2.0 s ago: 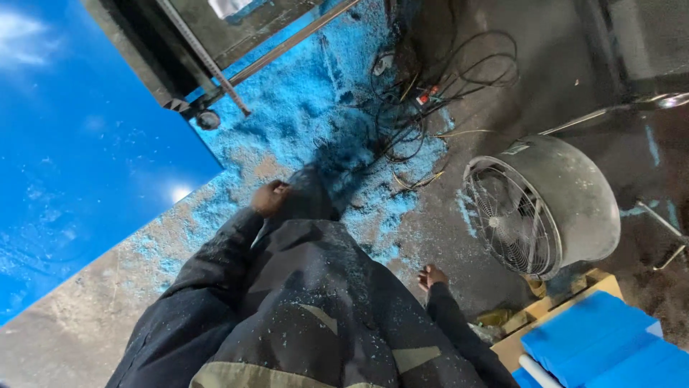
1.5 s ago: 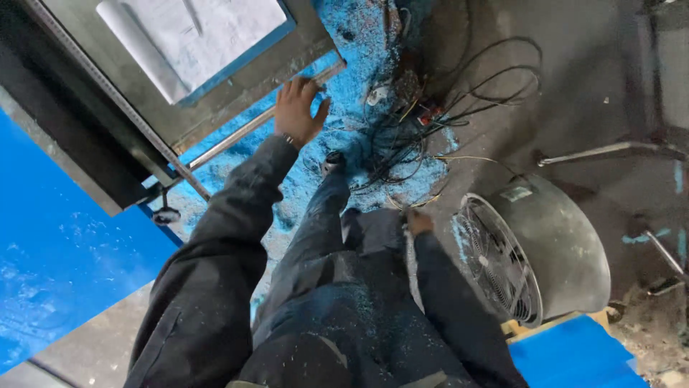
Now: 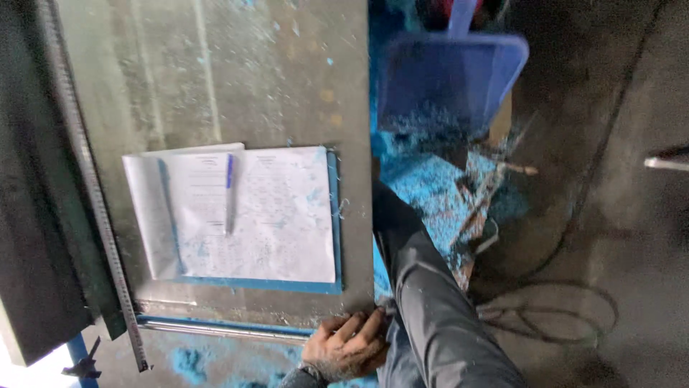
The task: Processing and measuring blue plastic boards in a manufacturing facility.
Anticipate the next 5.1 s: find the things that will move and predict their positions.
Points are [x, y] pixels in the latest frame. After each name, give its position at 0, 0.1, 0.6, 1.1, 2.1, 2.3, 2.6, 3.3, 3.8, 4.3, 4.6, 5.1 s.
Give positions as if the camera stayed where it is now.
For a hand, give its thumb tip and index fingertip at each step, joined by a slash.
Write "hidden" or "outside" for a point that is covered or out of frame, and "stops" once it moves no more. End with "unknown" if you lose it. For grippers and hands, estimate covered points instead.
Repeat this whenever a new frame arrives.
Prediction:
narrow blue plastic push stick: hidden hidden hidden [366, 230] [109, 276] [64, 238] [44, 193] [24, 206] [264, 212] [253, 206] [261, 202] [280, 204]
left hand: [388, 357]/[385, 342] [384, 352]/[381, 338] [382, 314]/[379, 288] [272, 333]/[270, 310] [114, 276]/[110, 266] [70, 254]/[71, 244] [42, 208]/[36, 194] [25, 224]/[20, 200] [248, 225]/[253, 207] [255, 206]/[257, 187] [261, 205]/[263, 188] [286, 214]/[291, 196]
right hand: [355, 171]/[357, 161] [368, 179]/[370, 170] [437, 209]/[436, 202] [379, 244]/[400, 231] [81, 258]/[108, 253] [118, 213]/[138, 219] [138, 239]/[155, 243] [223, 320]/[229, 322] [347, 229]/[357, 229] [325, 147]/[326, 143] [324, 146]/[322, 149] [390, 149]/[388, 149]

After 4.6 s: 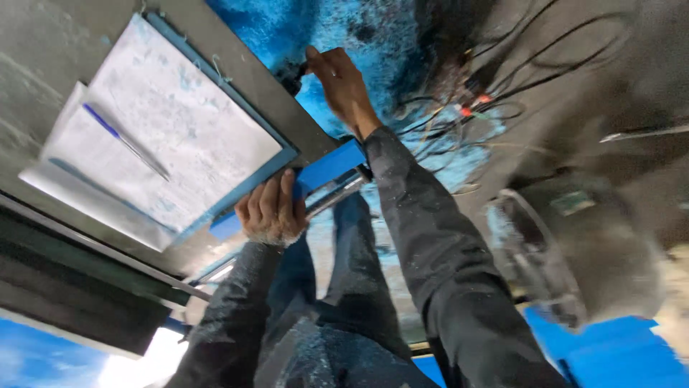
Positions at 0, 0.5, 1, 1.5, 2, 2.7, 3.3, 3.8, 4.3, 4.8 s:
large blue plastic board: [59, 358] [59, 358] [59, 358] [59, 358] outside outside outside stops
narrow blue plastic push stick: [293, 189] [316, 175] [292, 281] [218, 289] [220, 273] [222, 252] [226, 254] [226, 259] [221, 247] [217, 239]
left hand: [296, 192]/[283, 172] [330, 182]/[320, 157] [297, 301]/[281, 280] [172, 296]/[152, 277] [136, 261]/[77, 244] [118, 263]/[53, 239] [115, 264]/[50, 241] [115, 264]/[51, 241] [110, 261]/[41, 240] [105, 259]/[37, 238]
right hand: [313, 65]/[313, 74] [393, 9]/[389, 15] [304, 282]/[308, 243] [240, 317]/[245, 299] [230, 304]/[248, 291] [236, 285]/[247, 272] [238, 287]/[251, 274] [237, 291]/[251, 278] [236, 282]/[250, 269] [233, 273]/[249, 263]

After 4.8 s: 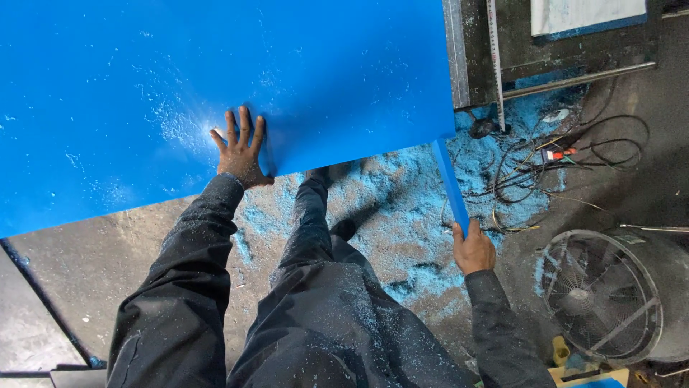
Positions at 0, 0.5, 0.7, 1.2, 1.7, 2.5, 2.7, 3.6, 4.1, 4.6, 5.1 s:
large blue plastic board: [205, 86] [205, 75] [206, 70] [214, 66] [229, 59] [215, 28] [203, 24] [201, 38] [209, 32] [201, 24] [199, 13]
narrow blue plastic push stick: [452, 191] [453, 170] [453, 162] [451, 147] [457, 135] [450, 120] [448, 117] [445, 109] [444, 103] [443, 93] [441, 71]
left hand: [274, 182]/[261, 119] [271, 166]/[258, 96] [269, 157]/[255, 87] [267, 145]/[252, 74] [266, 136]/[251, 62] [257, 119]/[241, 40] [257, 118]/[240, 40] [252, 117]/[230, 40] [249, 110]/[228, 31] [246, 102]/[225, 20] [239, 82]/outside
right hand: [455, 226]/[470, 223] [457, 208]/[470, 207] [455, 198]/[469, 196] [456, 185]/[469, 182] [461, 174]/[474, 174] [455, 162]/[473, 154] [453, 159]/[472, 154] [451, 152]/[467, 150] [449, 146]/[464, 146] [449, 137]/[465, 135] [448, 115]/[466, 111]

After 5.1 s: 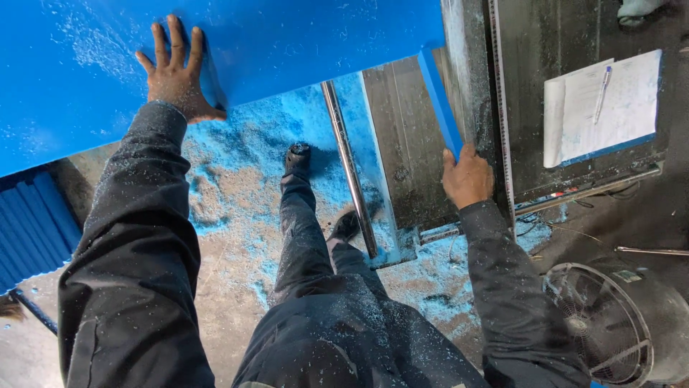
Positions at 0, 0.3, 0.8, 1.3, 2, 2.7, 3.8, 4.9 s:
large blue plastic board: [178, 43] [177, 30] [180, 13] outside [107, 0] outside [184, 82] [108, 62]
narrow blue plastic push stick: [441, 108] [449, 92] [454, 71] outside [352, 166] [267, 154] [263, 233] [247, 176]
left hand: [226, 116]/[199, 29] [227, 101]/[196, 17] [222, 82]/outside [217, 71]/outside [212, 96]/[171, 29] [100, 46]/[77, 27] outside [44, 206]/[73, 196]
right hand: [448, 153]/[466, 149] [453, 139]/[471, 139] [459, 117]/[476, 116] [466, 16]/[486, 14] [338, 202]/[346, 207] [238, 158]/[236, 166] [241, 225]/[251, 232] [238, 157]/[246, 153]

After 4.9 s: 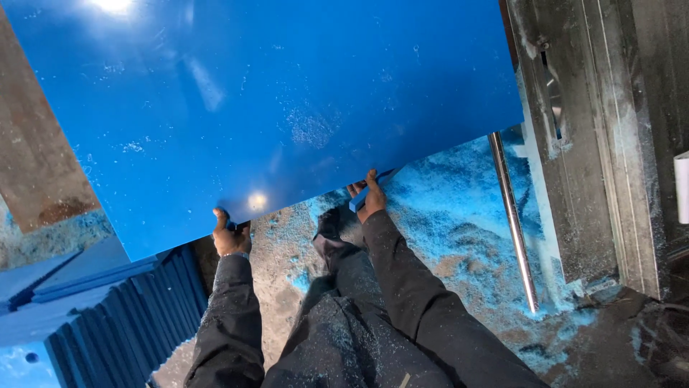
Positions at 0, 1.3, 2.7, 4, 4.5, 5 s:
large blue plastic board: [274, 92] [272, 75] [284, 87] [339, 125] stops
narrow blue plastic push stick: [371, 190] [359, 177] [483, 221] [464, 243] [471, 272] [477, 271]
left hand: [212, 210]/[226, 203] [159, 202]/[166, 181] [208, 228]/[211, 215] [179, 198]/[157, 204] [149, 148]/[123, 158] [160, 144]/[134, 156]
right hand: [370, 172]/[368, 169] [370, 152]/[364, 153] [469, 223]/[463, 230] [486, 222]/[498, 247] [496, 249]/[486, 251] [502, 248]/[490, 248]

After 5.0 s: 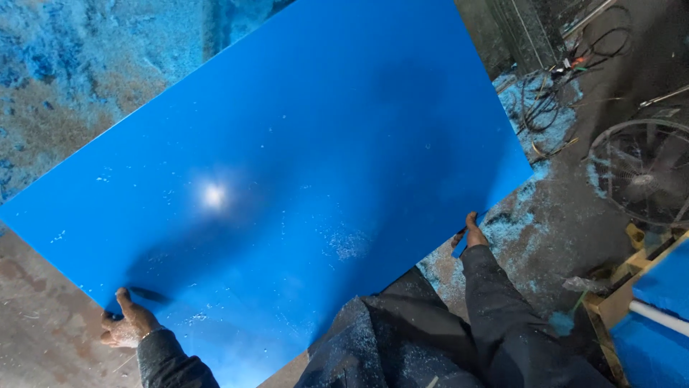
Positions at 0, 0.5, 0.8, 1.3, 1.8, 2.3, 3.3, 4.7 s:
large blue plastic board: [274, 189] [282, 183] [298, 170] [312, 156] [299, 158] [270, 174] [282, 184] [279, 180]
narrow blue plastic push stick: [463, 242] [514, 231] [405, 183] [384, 169] [380, 166] [448, 167] [487, 227] [487, 228]
left hand: [122, 291]/[105, 312] [138, 300]/[104, 327] [295, 195]/[264, 183] [389, 165]/[357, 148] [386, 164]/[355, 145] [242, 234]/[223, 233] [131, 302]/[125, 315] [120, 297]/[123, 302]
right hand: [473, 214]/[464, 215] [495, 232]/[491, 237] [423, 210]/[430, 195] [423, 11]/outside [517, 179]/[524, 171] [452, 194]/[464, 184] [493, 193]/[489, 197] [495, 194]/[487, 198]

